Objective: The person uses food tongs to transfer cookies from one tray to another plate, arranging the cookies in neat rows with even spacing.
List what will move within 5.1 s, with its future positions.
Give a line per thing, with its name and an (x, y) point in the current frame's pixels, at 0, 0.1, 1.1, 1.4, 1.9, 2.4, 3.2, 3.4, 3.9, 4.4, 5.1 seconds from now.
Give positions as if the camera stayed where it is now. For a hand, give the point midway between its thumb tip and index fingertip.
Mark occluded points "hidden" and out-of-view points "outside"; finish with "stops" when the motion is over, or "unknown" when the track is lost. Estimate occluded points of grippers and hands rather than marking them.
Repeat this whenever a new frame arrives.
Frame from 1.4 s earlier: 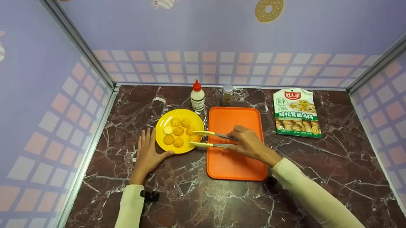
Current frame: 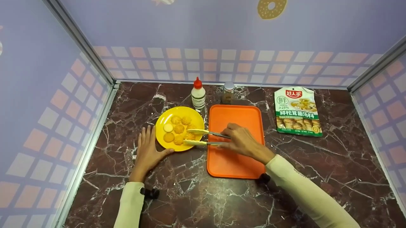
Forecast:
yellow-tipped metal food tongs: (211, 139) (211, 139) (212, 138) (212, 137) (212, 138) (220, 133) (239, 126) (246, 127) (260, 126) (276, 129) (294, 136)
right hand: (218, 140) (218, 140) (217, 139) (219, 139) (218, 139) (226, 135) (246, 131) (251, 131) (265, 132) (279, 135) (295, 142)

